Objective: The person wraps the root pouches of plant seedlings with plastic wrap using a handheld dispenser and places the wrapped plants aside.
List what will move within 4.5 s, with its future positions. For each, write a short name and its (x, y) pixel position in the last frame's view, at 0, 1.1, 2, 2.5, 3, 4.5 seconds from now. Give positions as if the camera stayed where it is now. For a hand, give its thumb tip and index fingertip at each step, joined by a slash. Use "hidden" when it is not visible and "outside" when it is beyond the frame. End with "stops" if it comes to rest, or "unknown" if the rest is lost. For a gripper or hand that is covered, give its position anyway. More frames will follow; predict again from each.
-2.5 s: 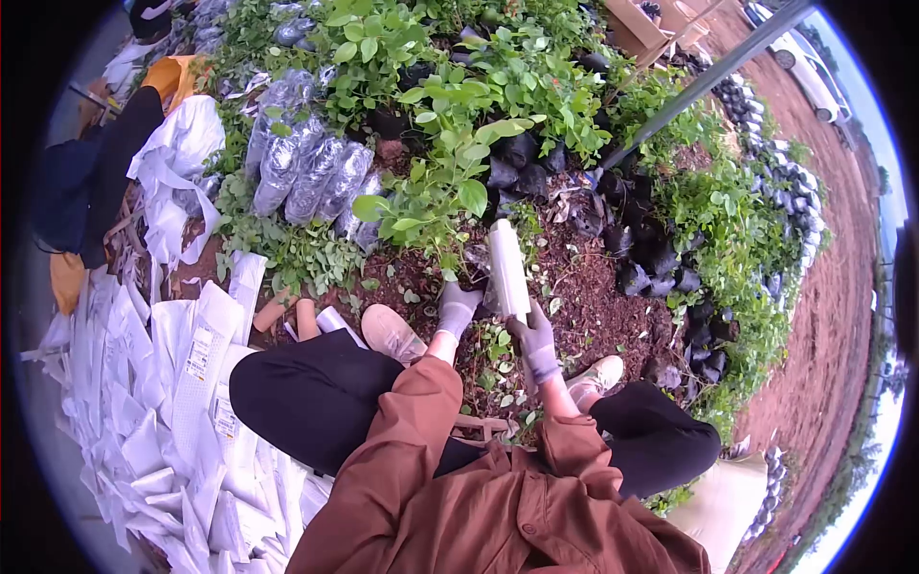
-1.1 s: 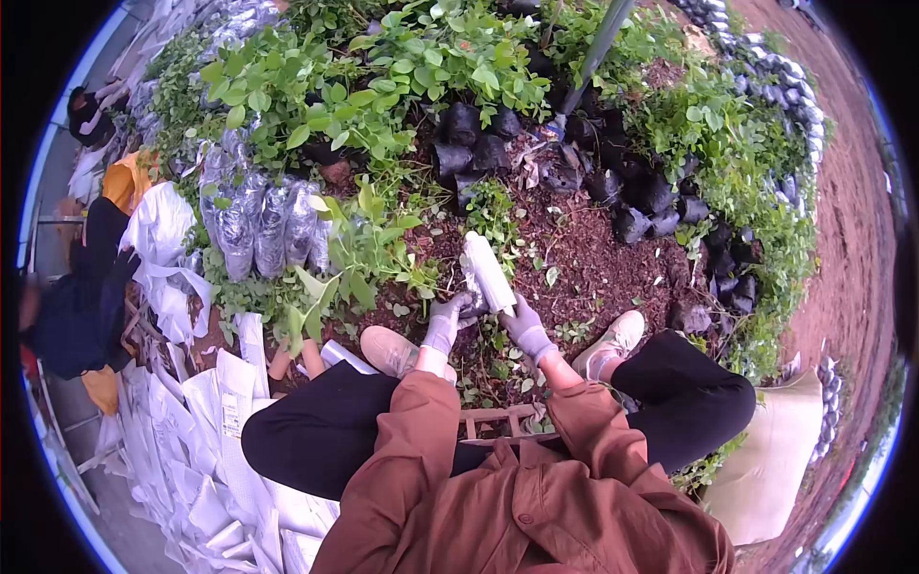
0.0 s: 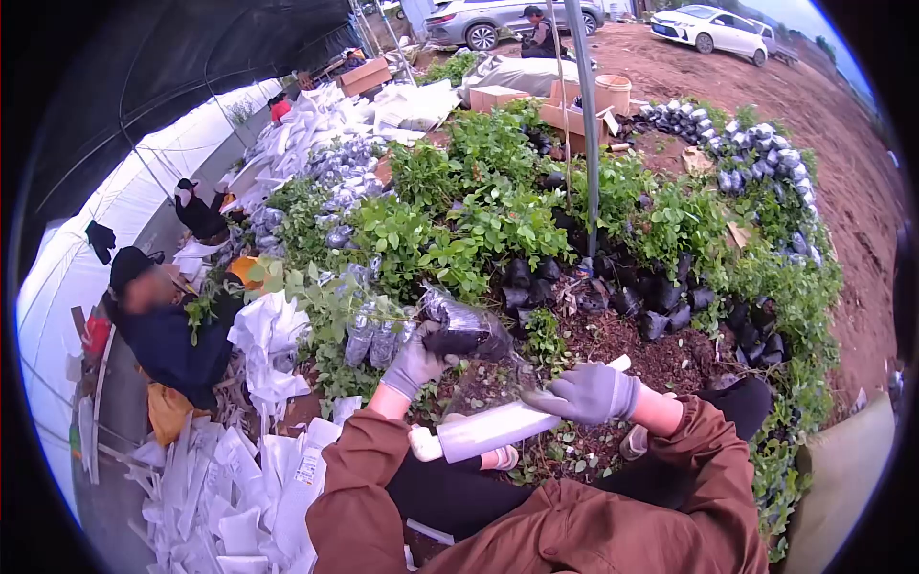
white plastic wrap roll dispenser: (495, 428) hidden (527, 314) (524, 322) (564, 312) (569, 324)
tall leafy seedling with plastic-wrapped pouch: (459, 327) (521, 359) (500, 355) (510, 356) (532, 365) (543, 383)
left hand: (434, 323)/(451, 321) (475, 346)/(511, 340) (478, 322)/(484, 313) (519, 362)/(507, 343) (515, 374)/(549, 366) (525, 395)/(523, 366)
right hand: (564, 404)/(526, 395) (526, 401)/(520, 382) (549, 361)/(538, 380) (553, 365)/(553, 331) (566, 352)/(563, 355) (556, 386)/(556, 371)

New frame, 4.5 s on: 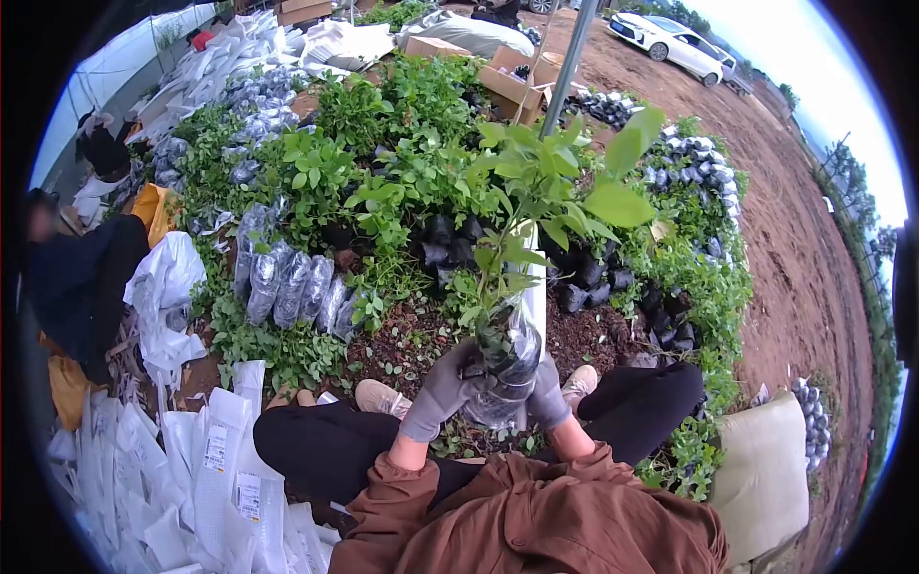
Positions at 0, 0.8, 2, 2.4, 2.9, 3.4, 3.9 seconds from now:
white plastic wrap roll dispenser: (533, 294) (511, 319) (479, 329) (511, 302) (518, 258) (540, 287) (501, 346)
tall leafy seedling with plastic-wrapped pouch: (504, 356) (457, 367) (445, 365) (452, 368) (467, 397) (291, 322) (246, 276)
left hand: (489, 371)/(480, 336) (424, 338)/(472, 325) (477, 352)/(452, 338) (462, 352)/(448, 338) (472, 397)/(457, 377) (292, 292)/(283, 280) (250, 312)/(233, 299)
right hand: (519, 360)/(513, 342) (532, 362)/(515, 361) (487, 375)/(504, 325) (536, 311)/(510, 321) (512, 287)/(530, 280) (557, 293)/(536, 309) (520, 354)/(510, 372)

